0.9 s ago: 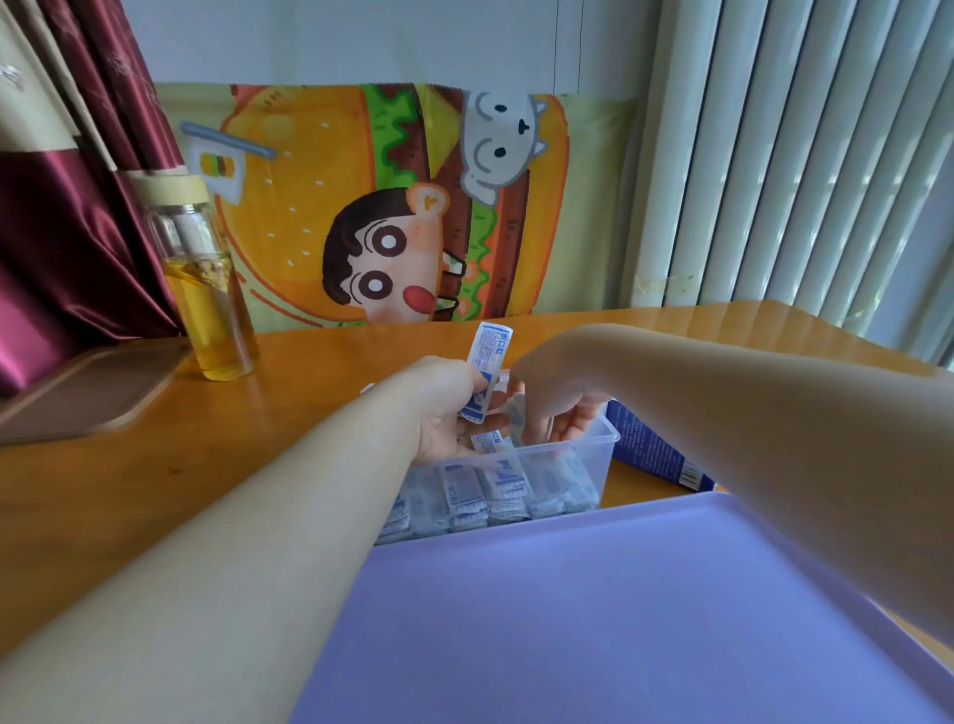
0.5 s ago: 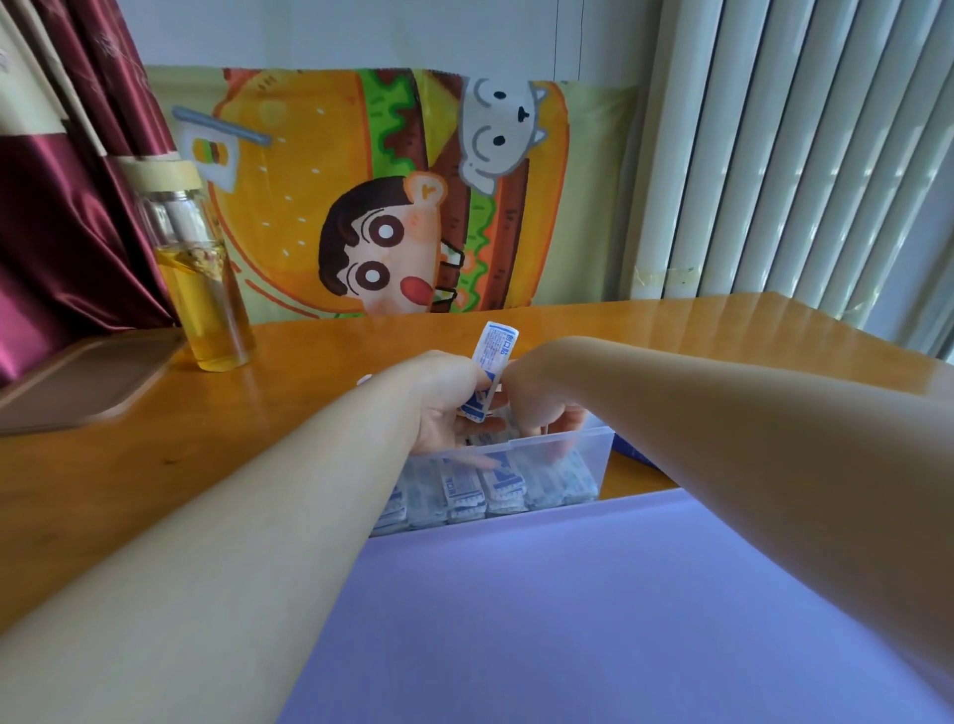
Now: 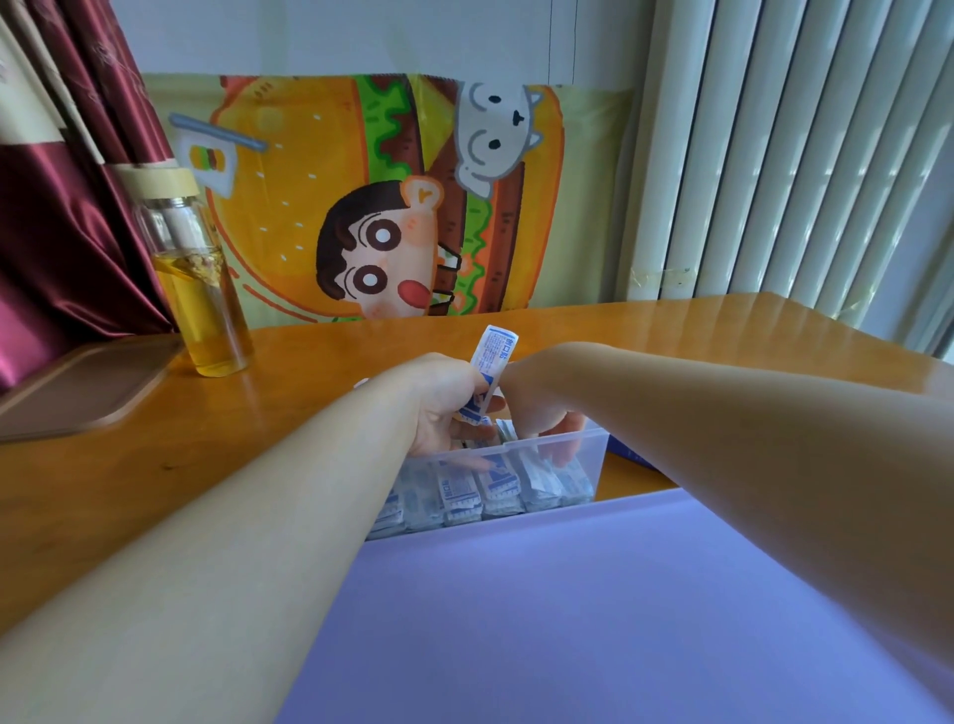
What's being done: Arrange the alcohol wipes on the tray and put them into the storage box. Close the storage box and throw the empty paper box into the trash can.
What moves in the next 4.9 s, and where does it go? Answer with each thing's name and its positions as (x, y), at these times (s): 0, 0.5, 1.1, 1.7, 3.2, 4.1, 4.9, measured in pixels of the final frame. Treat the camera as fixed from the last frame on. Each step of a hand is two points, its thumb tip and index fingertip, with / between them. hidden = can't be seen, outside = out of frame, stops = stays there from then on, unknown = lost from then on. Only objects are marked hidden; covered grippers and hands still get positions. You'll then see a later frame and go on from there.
blue and white alcohol wipe packet: (487, 370) (478, 375) (477, 374) (448, 436) (450, 470) stops
clear plastic storage box with hinged lid: (499, 470) (499, 470) (499, 470) (499, 470) (499, 470) (464, 429) (468, 438)
left hand: (481, 391)/(502, 383) (470, 390)/(487, 384) (469, 385)/(483, 379) (424, 382)/(416, 373) (334, 366)/(317, 368) (309, 229)/(381, 267) (416, 392)/(443, 378)
right hand: (515, 419)/(503, 400) (516, 464)/(510, 425) (510, 450)/(516, 431) (462, 404)/(448, 404) (538, 315)/(532, 316) (560, 215)/(522, 252) (481, 449)/(458, 377)

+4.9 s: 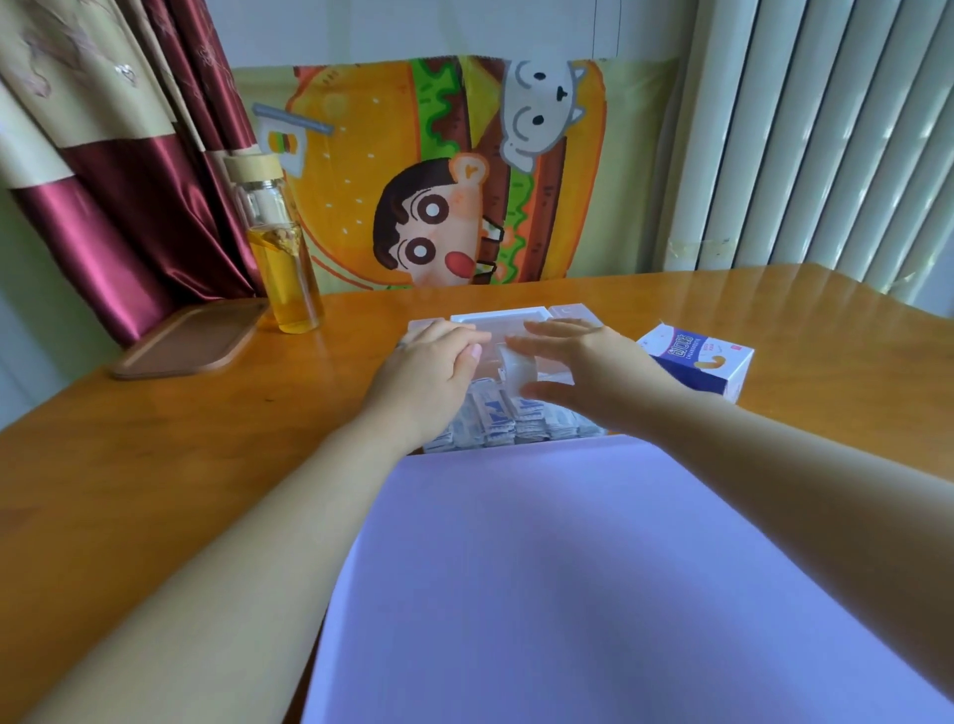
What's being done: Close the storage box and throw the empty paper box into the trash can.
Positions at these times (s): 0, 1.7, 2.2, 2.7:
blue and white paper box: (696, 363) outside hidden outside
left hand: (467, 337)/(487, 329) outside/(158, 685) unknown
right hand: (517, 383)/(500, 327) outside/(296, 597) unknown

